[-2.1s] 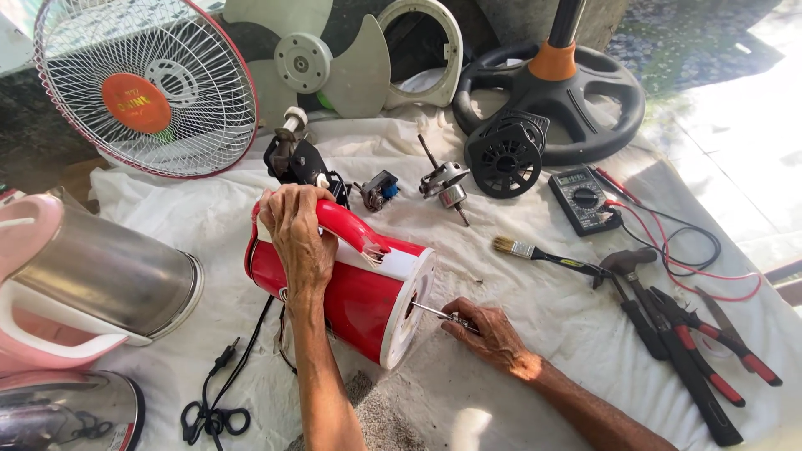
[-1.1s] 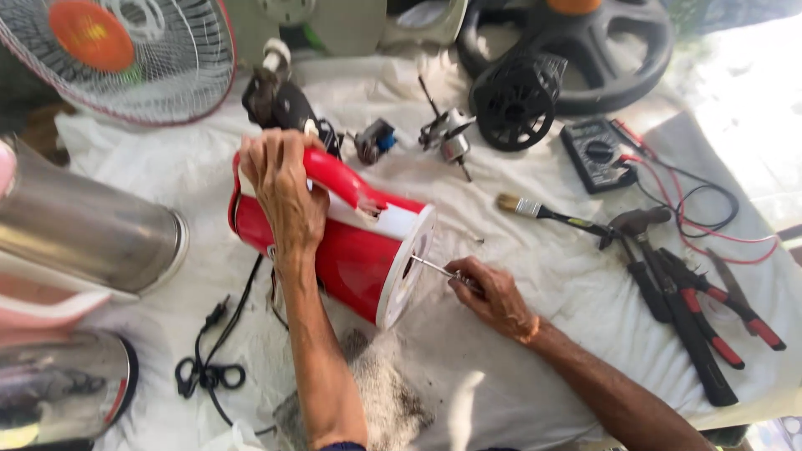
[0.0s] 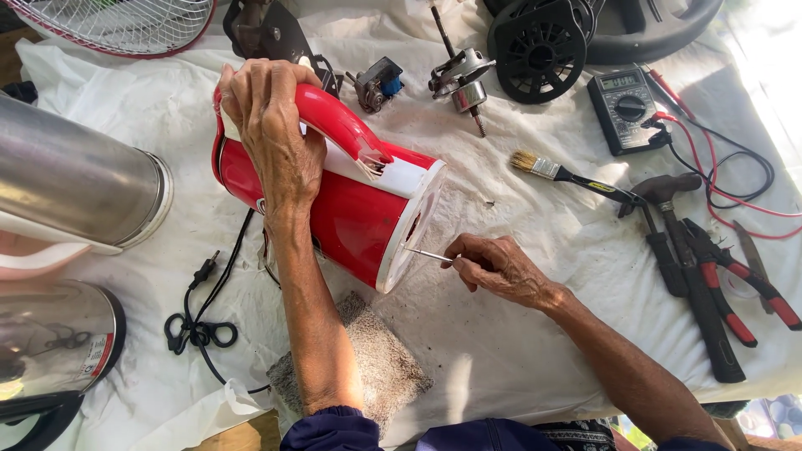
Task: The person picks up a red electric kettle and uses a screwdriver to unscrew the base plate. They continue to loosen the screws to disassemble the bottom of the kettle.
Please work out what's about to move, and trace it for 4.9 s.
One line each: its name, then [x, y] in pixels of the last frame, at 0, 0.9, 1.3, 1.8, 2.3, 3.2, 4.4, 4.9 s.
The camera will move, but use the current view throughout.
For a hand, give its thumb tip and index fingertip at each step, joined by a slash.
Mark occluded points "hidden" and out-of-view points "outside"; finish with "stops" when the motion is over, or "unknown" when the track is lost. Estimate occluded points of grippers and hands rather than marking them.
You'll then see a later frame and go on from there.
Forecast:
right hand: [459, 261]/[447, 269] [461, 267]/[444, 270] [460, 263]/[444, 270] [457, 266]/[442, 271] [449, 269]/[447, 276] [449, 271]/[442, 275] [445, 280]/[444, 268] [444, 280]/[439, 269]

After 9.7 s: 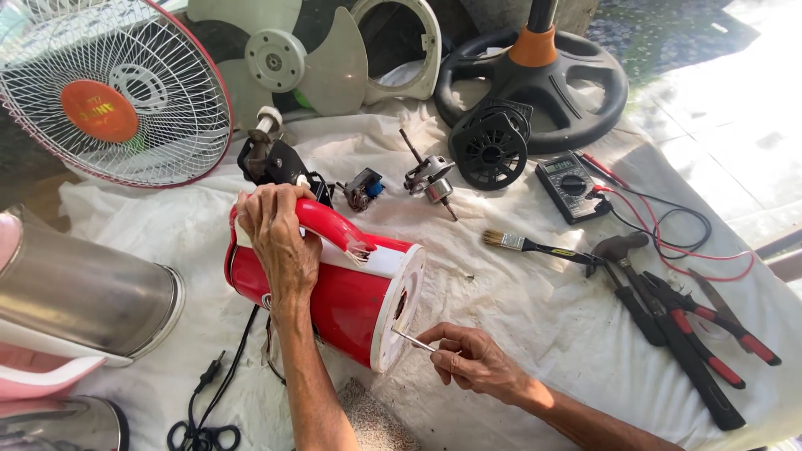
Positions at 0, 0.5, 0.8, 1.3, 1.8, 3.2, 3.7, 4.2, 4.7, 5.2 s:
right hand: [433, 353]/[417, 347] [431, 356]/[419, 339] [434, 347]/[418, 351] [433, 348]/[418, 361] [434, 348]/[420, 359] [441, 351]/[420, 346] [437, 354]/[426, 339] [440, 346]/[423, 332] [439, 346]/[424, 333] [440, 346]/[428, 339]

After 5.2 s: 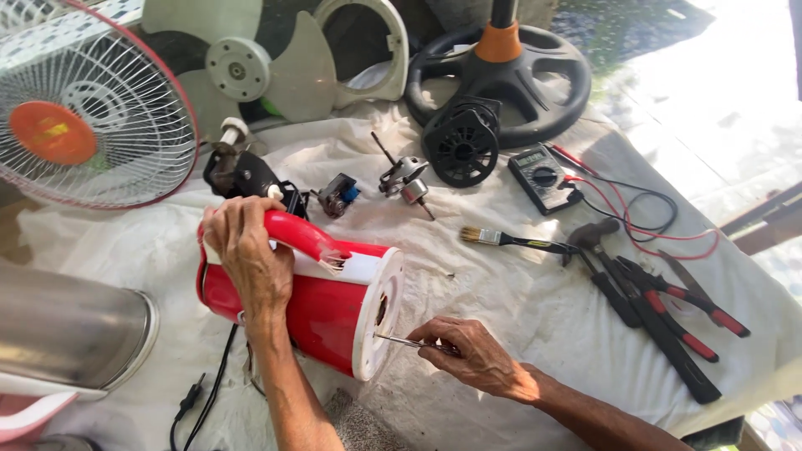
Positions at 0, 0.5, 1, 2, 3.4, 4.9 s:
left hand: [275, 226]/[279, 209] [272, 224]/[274, 215] [274, 227]/[275, 215] [271, 242]/[272, 209] [277, 229]/[275, 214] [274, 242]/[274, 207]

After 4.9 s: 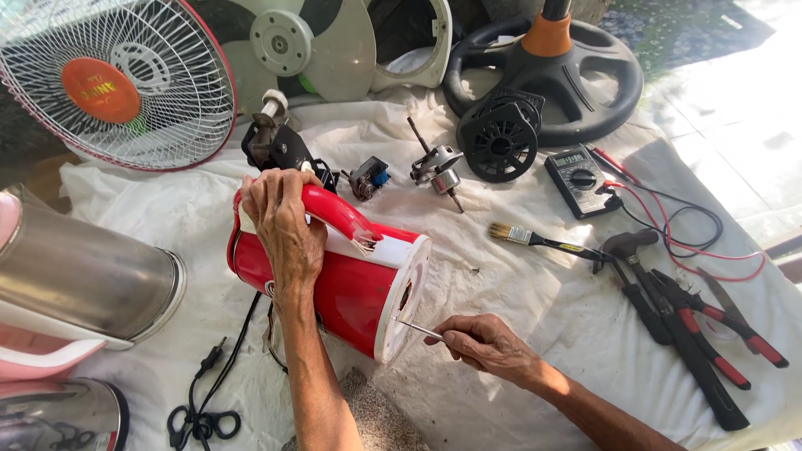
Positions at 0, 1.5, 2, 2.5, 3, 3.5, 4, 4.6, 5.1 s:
right hand: [443, 333]/[425, 345] [441, 341]/[427, 354] [437, 352]/[439, 338] [436, 346]/[440, 335] [442, 345]/[438, 334] [443, 348]/[434, 343] [441, 346]/[432, 335] [438, 347]/[437, 334] [440, 346]/[442, 336]

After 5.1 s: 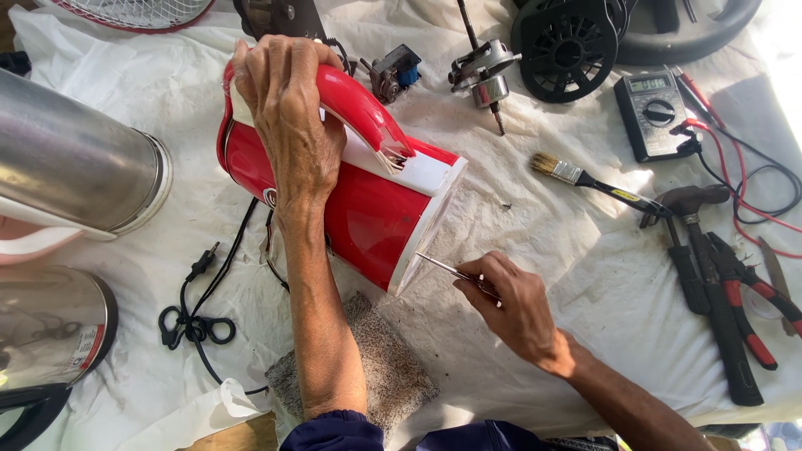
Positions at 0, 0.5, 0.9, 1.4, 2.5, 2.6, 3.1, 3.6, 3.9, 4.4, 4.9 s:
right hand: [457, 283]/[462, 273] [455, 282]/[455, 275] [450, 285]/[459, 272] [459, 287]/[452, 271] [456, 288]/[456, 272] [459, 283]/[452, 273] [461, 280]/[456, 271] [458, 280]/[454, 272] [457, 285]/[454, 272] [460, 286]/[448, 290] [461, 282]/[442, 281]

